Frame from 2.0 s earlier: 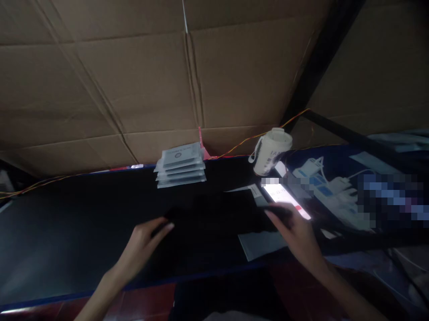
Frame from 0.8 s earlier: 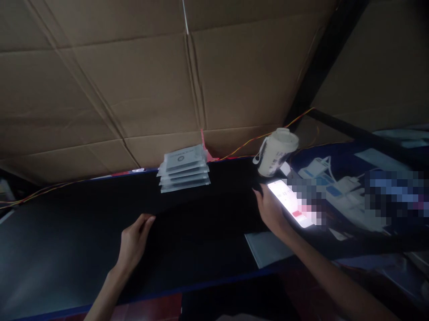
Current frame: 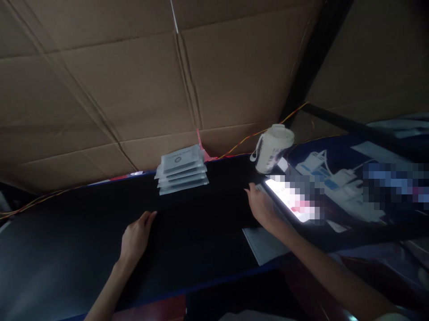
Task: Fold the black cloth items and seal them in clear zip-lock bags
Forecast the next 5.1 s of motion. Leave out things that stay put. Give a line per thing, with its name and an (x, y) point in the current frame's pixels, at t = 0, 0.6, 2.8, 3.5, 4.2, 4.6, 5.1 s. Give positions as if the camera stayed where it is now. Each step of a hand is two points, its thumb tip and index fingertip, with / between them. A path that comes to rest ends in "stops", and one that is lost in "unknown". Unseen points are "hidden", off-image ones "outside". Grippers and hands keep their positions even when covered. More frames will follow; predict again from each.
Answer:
black cloth: (203, 214) (214, 221) (210, 224) (211, 214) (216, 224) (211, 218) (209, 219)
left hand: (155, 215)/(154, 221) (214, 212)/(214, 200) (263, 201)/(262, 199) (265, 205)/(263, 206) unknown
right hand: (248, 189)/(249, 188) (228, 206)/(228, 193) (178, 205)/(183, 203) (164, 236)/(172, 225) (197, 185)/(198, 185) (215, 194)/(216, 196) (215, 196)/(218, 197)

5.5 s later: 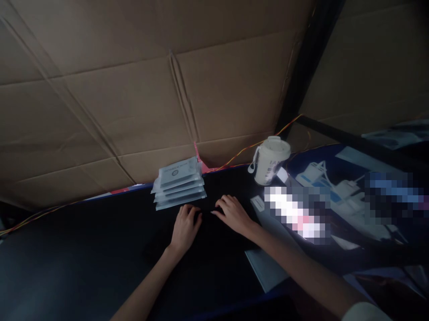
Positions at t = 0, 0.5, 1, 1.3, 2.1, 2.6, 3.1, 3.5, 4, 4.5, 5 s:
black cloth: (208, 237) (206, 239) (206, 236) (205, 237) (195, 241) (195, 238) (194, 236) (192, 235) (232, 229) stops
left hand: (199, 214)/(201, 212) (199, 213)/(195, 215) (199, 211)/(196, 213) (186, 221)/(184, 219) (146, 263)/(146, 246) (147, 252)/(145, 251) (143, 250)/(139, 251) (144, 235)/(140, 232) (245, 217)/(242, 210) (227, 230)/(229, 222) (223, 229)/(226, 220)
right hand: (214, 212)/(217, 209) (217, 219)/(227, 208) (221, 209)/(229, 208) (221, 208)/(228, 208) (222, 207)/(229, 209) (222, 206)/(229, 208) (222, 206)/(228, 208) (222, 205)/(228, 207) (228, 196)/(232, 200) (231, 203)/(235, 206) (238, 218)/(244, 223)

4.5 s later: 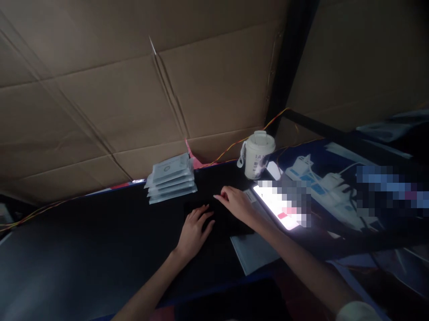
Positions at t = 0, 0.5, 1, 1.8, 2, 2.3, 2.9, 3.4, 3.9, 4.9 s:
black cloth: (216, 218) (216, 219) (218, 219) (220, 218) (220, 218) (211, 219) (193, 228) (198, 230) (194, 232) (184, 240)
left hand: (212, 222)/(215, 214) (209, 220)/(212, 212) (217, 229)/(222, 214) (221, 221)/(227, 214) (221, 220)/(226, 213) (192, 195)/(206, 198) (187, 193)/(191, 192) (198, 221)/(206, 210) (189, 217)/(196, 207) (171, 225)/(173, 220)
right hand: (217, 196)/(222, 199) (224, 210)/(230, 215) (233, 211)/(236, 211) (245, 224)/(255, 232) (246, 219)/(250, 223) (232, 215)/(237, 207) (202, 241)/(190, 239) (196, 268)/(192, 244) (203, 227)/(213, 213) (204, 228)/(194, 219)

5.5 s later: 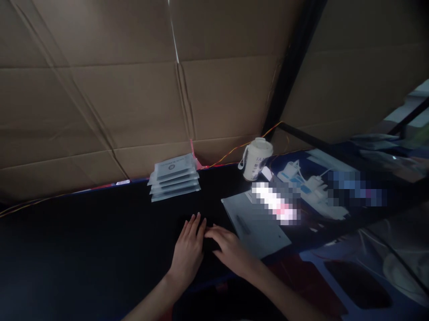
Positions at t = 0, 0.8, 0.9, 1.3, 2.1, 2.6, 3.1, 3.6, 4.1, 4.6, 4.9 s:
black cloth: (200, 241) (173, 232) (178, 243) (214, 242) (222, 224) (225, 222) (226, 221) (228, 215) (223, 220) (234, 239) (233, 236)
clear zip-lock bag with white label: (255, 225) (239, 220) (232, 220) (223, 219) (221, 221) (227, 219) (228, 219) (232, 213) (227, 219) (238, 240) (237, 236)
left hand: (192, 245)/(206, 222) (180, 239)/(179, 222) (184, 242)/(182, 225) (212, 265)/(230, 254) (212, 263)/(240, 251) (213, 243)/(229, 228) (219, 233)/(227, 232) (233, 234)/(238, 229) (200, 213)/(206, 216) (220, 208)/(220, 210) (213, 197)/(211, 206)
right hand: (215, 251)/(201, 239) (237, 236)/(226, 227) (235, 239)/(220, 229) (228, 228)/(216, 227) (240, 231)/(230, 227) (245, 241)/(231, 229) (215, 233)/(204, 227) (224, 218)/(216, 211) (216, 226)/(211, 219) (215, 197)/(212, 195) (213, 199)/(212, 203)

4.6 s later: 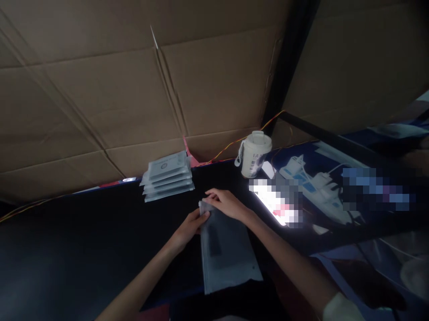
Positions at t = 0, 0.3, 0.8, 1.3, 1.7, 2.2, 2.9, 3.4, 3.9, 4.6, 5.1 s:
black cloth: (225, 245) (224, 240) (229, 230) (226, 231) (228, 234) (229, 235) (216, 255) (219, 277) (215, 181) (217, 173) (215, 176)
clear zip-lock bag with white label: (228, 247) (228, 241) (232, 230) (229, 230) (231, 234) (232, 234) (218, 253) (220, 275) (215, 180) (218, 172) (215, 176)
left hand: (210, 212)/(212, 212) (204, 200)/(204, 207) (212, 222)/(211, 233) (206, 254)/(204, 265) (245, 242)/(243, 212) (245, 243)/(243, 212) (226, 288)/(220, 242) (222, 296)/(227, 273) (206, 193)/(213, 176) (224, 177)/(221, 170) (223, 190)/(219, 175)
right hand: (206, 200)/(204, 197) (205, 201)/(204, 204) (212, 192)/(211, 195) (210, 192)/(208, 195) (226, 175)/(218, 178) (224, 176)/(219, 180) (223, 179)/(223, 185) (222, 181)/(222, 186) unknown

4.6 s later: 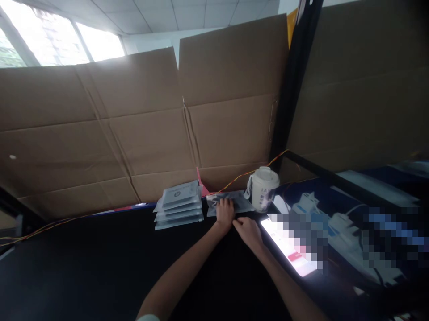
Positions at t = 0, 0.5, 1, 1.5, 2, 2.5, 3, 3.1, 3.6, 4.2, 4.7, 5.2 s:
ROCKBROS zip-lock bag with black item: (181, 193) (181, 193) (181, 193) (181, 193) (181, 193) (181, 193) (181, 193) (181, 193) (181, 193) (213, 292) (209, 290) (204, 298)
left hand: (235, 209)/(232, 201) (234, 223)/(230, 206) (231, 254)/(229, 235) (231, 253)/(229, 235) (231, 253)/(230, 236) (231, 253)/(229, 236) (224, 244)/(224, 229) (208, 228)/(209, 218) (178, 203)/(180, 204) outside outside outside
right hand: (236, 220)/(236, 230) (228, 216)/(232, 227) (245, 204)/(247, 212) (255, 196)/(275, 186) (275, 245)/(297, 225) (273, 242)/(296, 233) (275, 251)/(302, 239) (278, 266)/(300, 251) (253, 311)/(250, 307) (249, 293)/(248, 283) (239, 295)/(242, 284) (238, 295)/(237, 283)

